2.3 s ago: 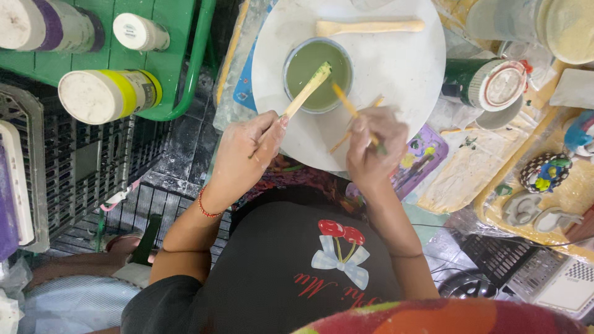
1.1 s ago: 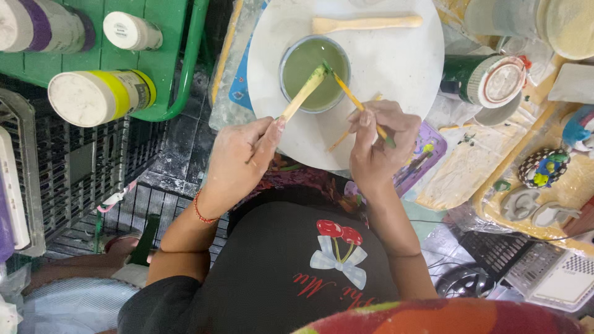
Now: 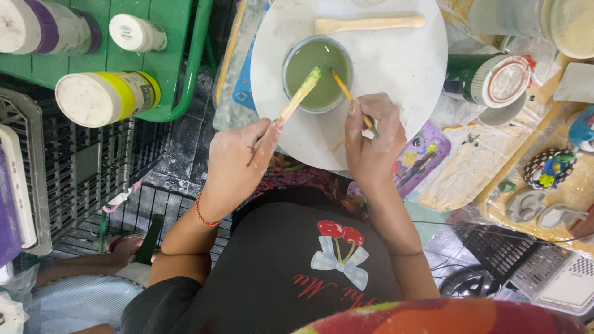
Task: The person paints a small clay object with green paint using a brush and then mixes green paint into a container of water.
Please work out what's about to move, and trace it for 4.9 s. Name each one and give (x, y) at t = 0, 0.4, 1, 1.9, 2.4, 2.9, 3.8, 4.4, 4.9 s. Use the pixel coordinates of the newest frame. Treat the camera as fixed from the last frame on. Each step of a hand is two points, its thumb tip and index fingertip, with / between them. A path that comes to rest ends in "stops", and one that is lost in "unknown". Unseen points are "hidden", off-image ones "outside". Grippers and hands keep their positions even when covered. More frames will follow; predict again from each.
flat wooden sculpting tool: (292, 105) (297, 99) (300, 96) (304, 98) (303, 96) (302, 96) (293, 113) (290, 111) (289, 110)
yellow paintbrush with green tip: (353, 101) (356, 112) (341, 105) (346, 99) (348, 96) (352, 98) (350, 125) (344, 136) (346, 128)
left hand: (278, 125)/(274, 139) (291, 115)/(278, 134) (301, 101)/(278, 127) (303, 104)/(283, 126) (301, 103)/(280, 126) (299, 103)/(279, 127) (274, 116)/(255, 150) (271, 114)/(253, 142) (270, 111)/(252, 142)
right hand: (353, 103)/(364, 106) (363, 109)/(372, 114) (348, 106)/(357, 109) (348, 105)/(358, 108) (347, 104)/(357, 106) (350, 104)/(360, 109) (348, 137)/(363, 140) (345, 142)/(362, 149) (347, 138)/(361, 145)

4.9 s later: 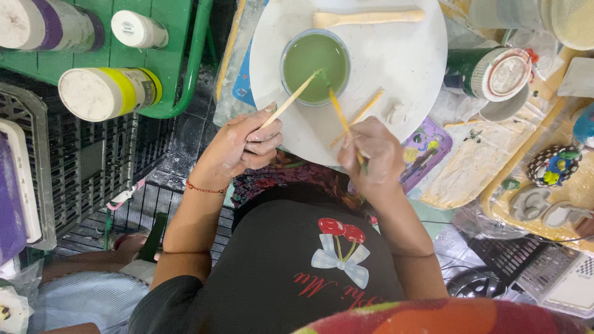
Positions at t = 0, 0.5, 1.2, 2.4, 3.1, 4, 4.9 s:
flat wooden sculpting tool: (286, 105) (288, 102) (288, 103) (295, 101) (295, 97) (300, 104) (299, 103)
yellow paintbrush with green tip: (344, 122) (344, 119) (355, 108) (340, 108) (345, 106) (356, 90) (357, 110)
left hand: (267, 106)/(248, 137) (268, 107)/(250, 139) (276, 116)/(259, 143) (281, 116)/(265, 148) (281, 114)/(269, 147) (292, 113)/(285, 140) (284, 125)/(275, 150)
right hand: (345, 133)/(360, 140) (340, 133)/(357, 138) (367, 119)/(383, 122) (342, 116)/(357, 117) (343, 116)/(358, 120) (357, 93)/(371, 97) (363, 111)/(379, 115)

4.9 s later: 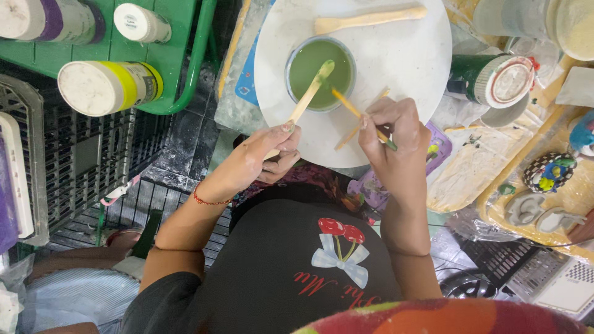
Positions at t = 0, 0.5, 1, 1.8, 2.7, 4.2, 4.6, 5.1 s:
flat wooden sculpting tool: (302, 106) (300, 103) (302, 100) (291, 95) (302, 105) (302, 109) (299, 105) (306, 107)
yellow paintbrush with green tip: (358, 114) (357, 115) (354, 121) (358, 114) (363, 111) (365, 97) (359, 97) (361, 104)
left hand: (287, 127)/(276, 152) (287, 130)/(277, 154) (288, 128)/(278, 153) (267, 110)/(256, 134) (282, 119)/(269, 146) (291, 116)/(293, 144) (290, 130)/(294, 156) (294, 134)/(293, 137)
right hand: (364, 115)/(379, 119) (360, 117)/(376, 121) (359, 120)/(376, 123) (362, 123)/(379, 129) (367, 116)/(383, 120) (367, 97)/(381, 99) (366, 96)/(378, 98) (372, 104)/(384, 109)

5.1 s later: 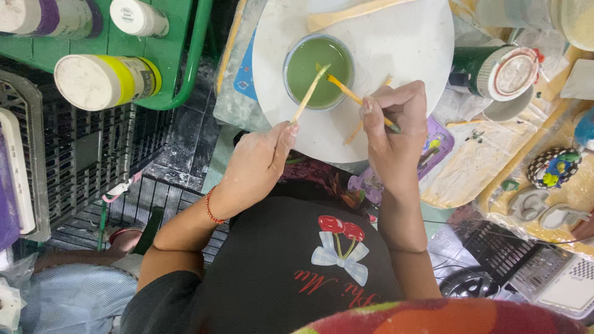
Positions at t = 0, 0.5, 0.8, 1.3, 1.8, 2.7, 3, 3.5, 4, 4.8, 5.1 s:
flat wooden sculpting tool: (303, 103) (307, 109) (305, 106) (307, 106) (305, 105) (286, 99) (296, 102) (299, 104) (298, 99) stops
yellow paintbrush with green tip: (359, 100) (359, 100) (357, 102) (357, 105) (359, 104) (357, 101) (345, 94) (359, 103) (367, 100) stops
left hand: (292, 130)/(291, 134) (295, 133)/(293, 140) (292, 133)/(288, 136) (293, 132)/(289, 137) (293, 130)/(286, 139) (279, 122)/(271, 132) (287, 126)/(277, 137) (291, 128)/(279, 140) (290, 124)/(281, 134) (290, 128)/(285, 139) (291, 129)/(287, 135)
right hand: (370, 100)/(382, 105) (370, 101)/(383, 106) (367, 106)/(381, 110) (366, 110)/(381, 111) (369, 106)/(383, 112) (362, 106)/(379, 107) (342, 103)/(350, 95) (360, 108)/(373, 106) (374, 107)/(384, 108) (366, 104)/(381, 106) (364, 106)/(377, 108)

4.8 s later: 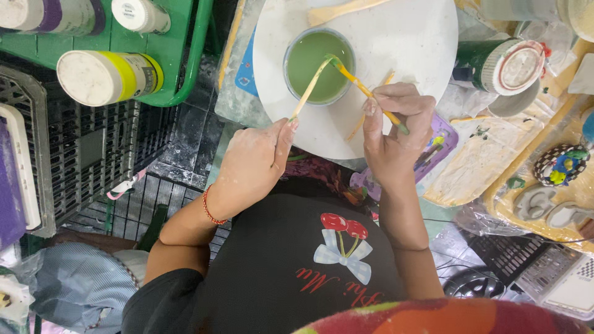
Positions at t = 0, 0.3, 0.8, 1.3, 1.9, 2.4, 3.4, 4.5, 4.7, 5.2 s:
flat wooden sculpting tool: (304, 96) (305, 97) (308, 101) (300, 99) (303, 97) (307, 98) (299, 95) (290, 93) (293, 82) (294, 76)
yellow paintbrush with green tip: (368, 94) (367, 95) (366, 97) (365, 97) (373, 94) (371, 93) (368, 91) (355, 85) (346, 77) (359, 79)
left hand: (292, 126)/(288, 137) (293, 127)/(289, 132) (294, 130)/(292, 136) (288, 126)/(285, 134) (293, 126)/(289, 133) (296, 128)/(292, 133) (291, 123)/(285, 126) (284, 120)/(276, 132) (285, 109)/(269, 131) (299, 84)/(264, 104)
right hand: (370, 101)/(385, 104) (368, 103)/(381, 105) (366, 103)/(378, 107) (367, 103)/(382, 108) (375, 100)/(387, 103) (376, 96)/(389, 101) (382, 91)/(389, 101) (360, 90)/(370, 94) (344, 82)/(357, 83) (360, 81)/(368, 84)

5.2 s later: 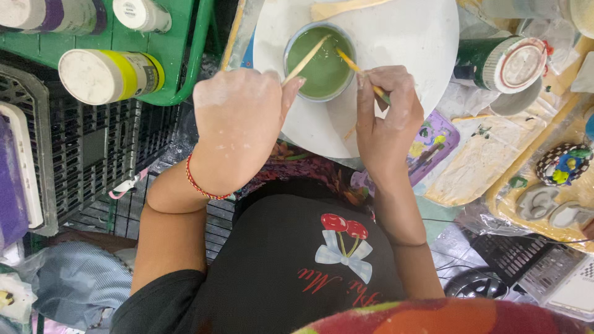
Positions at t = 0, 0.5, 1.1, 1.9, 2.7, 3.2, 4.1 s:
flat wooden sculpting tool: (295, 71) (286, 75) (278, 81) (281, 82) (282, 89) (281, 92) (274, 89)
yellow paintbrush with green tip: (363, 76) (352, 75) (344, 90) (346, 86) (357, 98) (354, 104) (350, 99)
left hand: (300, 80)/(265, 100) (281, 90)/(266, 102) (268, 97)/(270, 108) (270, 96)/(272, 107) (265, 92)/(248, 126) (263, 89)/(248, 123) (255, 84)/(241, 112)
right hand: (364, 78)/(372, 81) (358, 76)/(367, 82) (350, 91)/(362, 97) (350, 95)/(364, 103) (362, 106)/(365, 113) (363, 116)/(365, 124) (358, 108)/(357, 117)

